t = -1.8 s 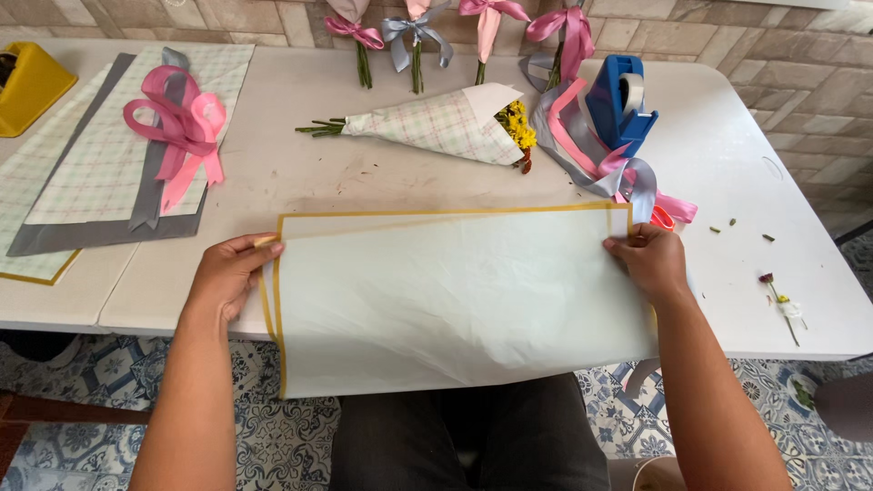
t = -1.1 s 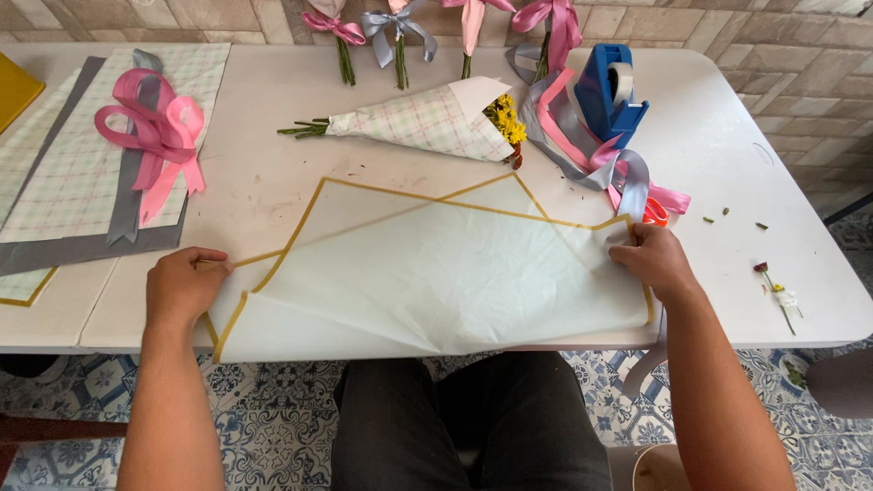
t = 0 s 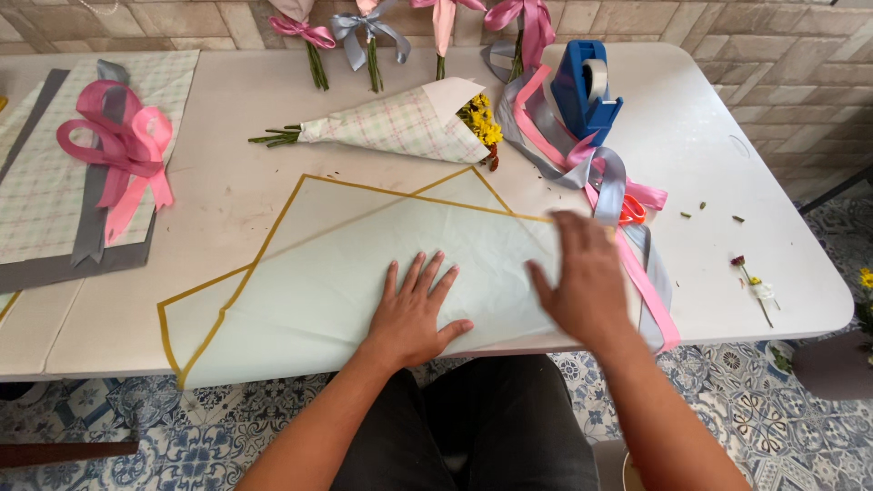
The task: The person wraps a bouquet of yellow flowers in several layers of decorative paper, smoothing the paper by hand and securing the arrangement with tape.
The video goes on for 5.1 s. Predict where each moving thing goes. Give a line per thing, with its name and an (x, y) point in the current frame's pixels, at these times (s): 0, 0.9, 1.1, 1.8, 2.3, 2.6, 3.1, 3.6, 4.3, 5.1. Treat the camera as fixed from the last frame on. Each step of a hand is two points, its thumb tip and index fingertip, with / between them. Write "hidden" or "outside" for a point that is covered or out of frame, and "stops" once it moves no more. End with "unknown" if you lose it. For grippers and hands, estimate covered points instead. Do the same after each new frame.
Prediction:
left hand: (473, 324)/(454, 272) (361, 300)/(339, 258) (405, 294)/(398, 250) (439, 318)/(426, 264) (440, 316)/(429, 263) (436, 316)/(424, 264) (291, 301)/(248, 270) (355, 294)/(315, 253) (391, 304)/(361, 262) (424, 327)/(404, 277)
right hand: (535, 266)/(552, 213) (499, 300)/(515, 271) (455, 235)/(464, 204) (453, 218)/(466, 183) (402, 216)/(411, 189) (360, 210)/(364, 193) (360, 220)/(365, 189) (344, 227)/(346, 197) (437, 220)/(445, 187) (438, 224)/(450, 193)

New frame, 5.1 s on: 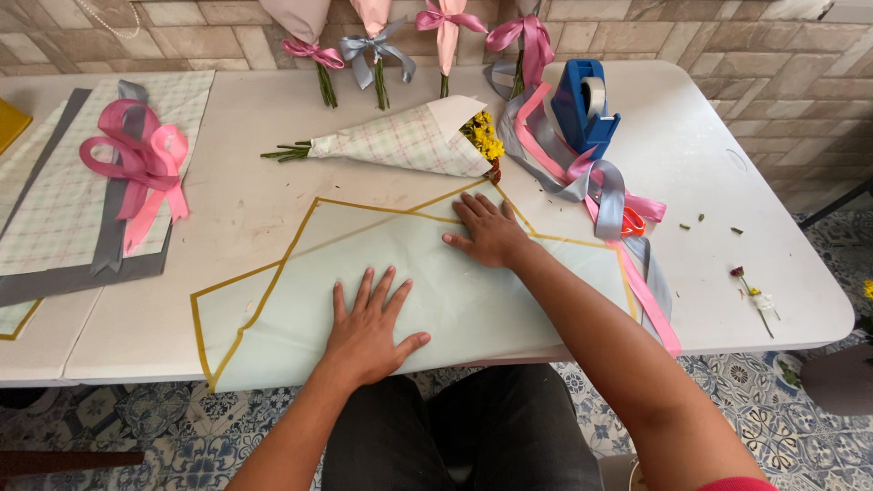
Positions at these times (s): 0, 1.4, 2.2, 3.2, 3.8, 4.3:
left hand: (429, 334)/(409, 285) (451, 341)/(436, 294) (437, 398)/(440, 356) (357, 227)/(362, 200) (323, 165)/(325, 150) (309, 159)/(305, 149)
right hand: (443, 235)/(454, 205) (469, 359)/(479, 303) (470, 375)/(474, 324) (516, 345)/(486, 317) (512, 339)/(486, 315) (508, 342)/(487, 319)

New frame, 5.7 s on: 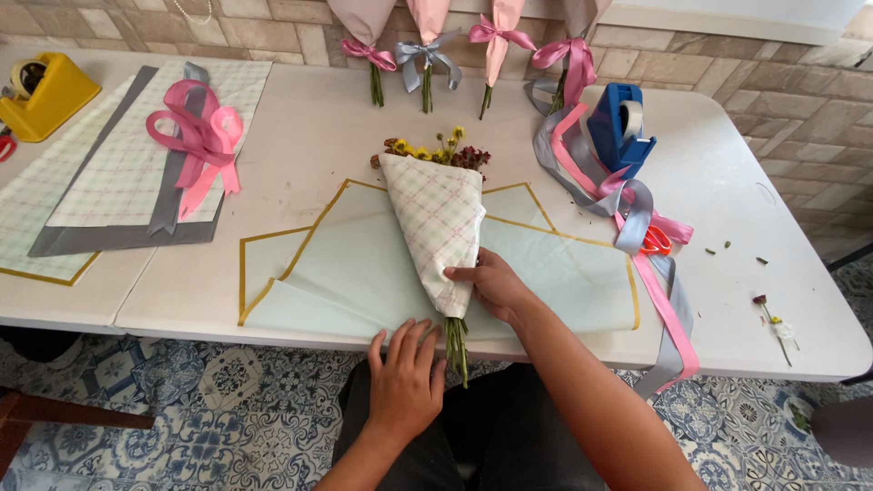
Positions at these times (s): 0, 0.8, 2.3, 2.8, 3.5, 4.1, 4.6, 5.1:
pale green wrapping paper with gold border: (439, 267) (439, 267) (396, 259) (401, 254) (400, 252) (454, 216) (464, 208) (463, 226)
yellow flower bouquet in plaid paper: (436, 232) (438, 229) (432, 228) (436, 227) (446, 227) (452, 228) stops
left hand: (442, 360)/(439, 333) (433, 323)/(447, 297) (467, 337)/(443, 321) (466, 331)/(448, 301) (357, 344)/(373, 343) (437, 226)/(449, 248) (534, 245)/(529, 259) (460, 335)/(416, 287)
right hand: (444, 272)/(442, 255) (441, 280)/(467, 269) (411, 220)/(415, 235) (441, 272)/(437, 273) (443, 304)/(444, 304) (442, 306)/(450, 311) (452, 298)/(457, 308) (454, 303)/(460, 302)

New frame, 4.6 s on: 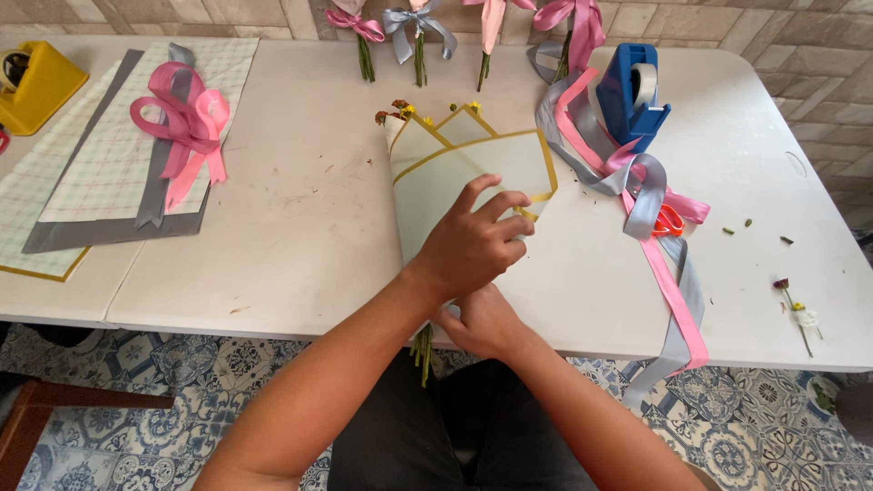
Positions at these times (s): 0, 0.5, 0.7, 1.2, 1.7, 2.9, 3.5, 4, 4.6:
pale green wrapping paper with gold border: (450, 191) (454, 208) (457, 203) (453, 208) (445, 190) (486, 156) (472, 232) (465, 262) (459, 225)
yellow flower bouquet in plaid paper: (436, 211) (436, 211) (432, 213) (429, 214) (403, 174) (452, 140) (462, 210) (464, 211) (461, 183)
left hand: (522, 233)/(515, 248) (444, 327)/(400, 277) (432, 320)/(404, 293) (419, 316)/(417, 318) (409, 299)/(424, 324) (429, 298)/(459, 316) (446, 313)/(464, 332) (441, 330)/(473, 364) (443, 271)/(458, 289)
right hand: (433, 290)/(441, 299) (439, 293)/(447, 292) (450, 282)/(446, 287) (445, 284)/(440, 285) (465, 276)/(459, 274) (501, 273)/(488, 239) (411, 303)/(405, 267) (442, 312)/(496, 246) (497, 274)/(504, 224)

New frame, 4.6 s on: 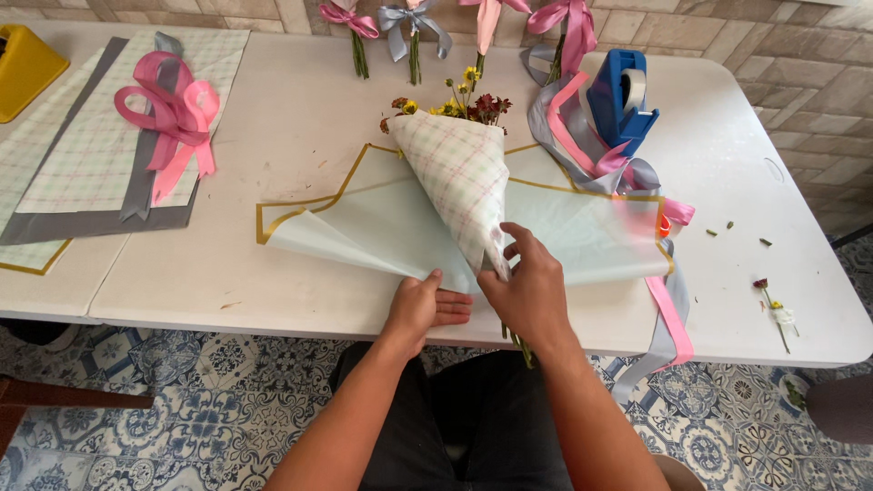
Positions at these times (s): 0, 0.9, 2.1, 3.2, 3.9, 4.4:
pale green wrapping paper with gold border: (457, 225) (458, 228) (440, 242) (378, 221) (386, 212) (394, 213)
yellow flower bouquet in plaid paper: (461, 184) (459, 217) (447, 219) (432, 222) (437, 217) (440, 221)
left hand: (439, 271)/(454, 289) (373, 266)/(370, 248) (465, 305)/(440, 248) (460, 312)/(451, 270) (464, 311)/(445, 257) (320, 304)/(343, 285)
right hand: (495, 274)/(502, 225) (502, 309)/(517, 291) (543, 312)/(525, 282) (433, 216)/(431, 222) (445, 257)/(437, 251) (434, 266)/(435, 251)

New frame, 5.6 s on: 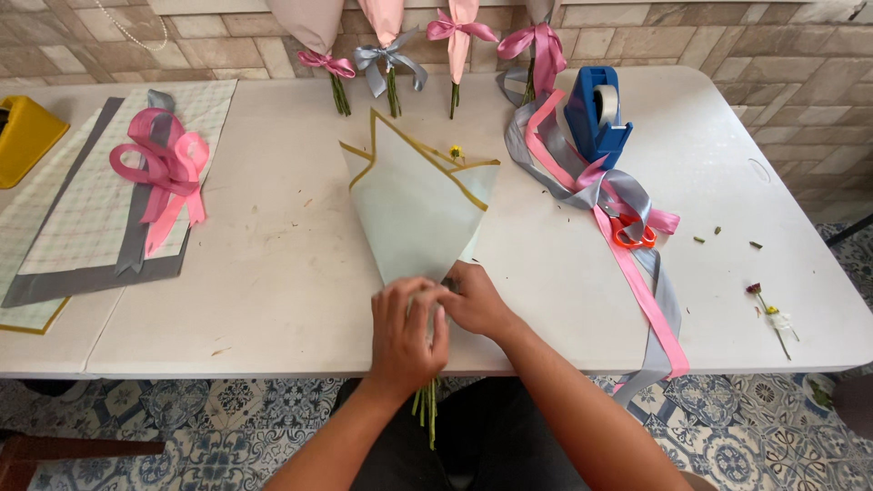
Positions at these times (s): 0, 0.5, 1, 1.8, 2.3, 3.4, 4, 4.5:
pale green wrapping paper with gold border: (420, 211) (409, 215) (418, 219) (409, 224) (415, 212) (399, 203) stops
yellow flower bouquet in plaid paper: (423, 245) (417, 244) (418, 243) (402, 243) (405, 234) (402, 225) (399, 228) (409, 226)
left hand: (436, 311)/(448, 287) (447, 325)/(436, 291) (439, 294)/(420, 276) (442, 314)/(378, 267) (428, 317)/(412, 257) (423, 293)/(393, 241) (427, 288)/(398, 247) (408, 265)/(397, 241)
right hand: (424, 286)/(434, 295) (431, 272)/(441, 268) (460, 263)/(461, 270) (465, 252)/(473, 251) (467, 255)/(476, 241) (431, 222)/(438, 233) (455, 233)/(464, 234) (433, 271)/(415, 258)

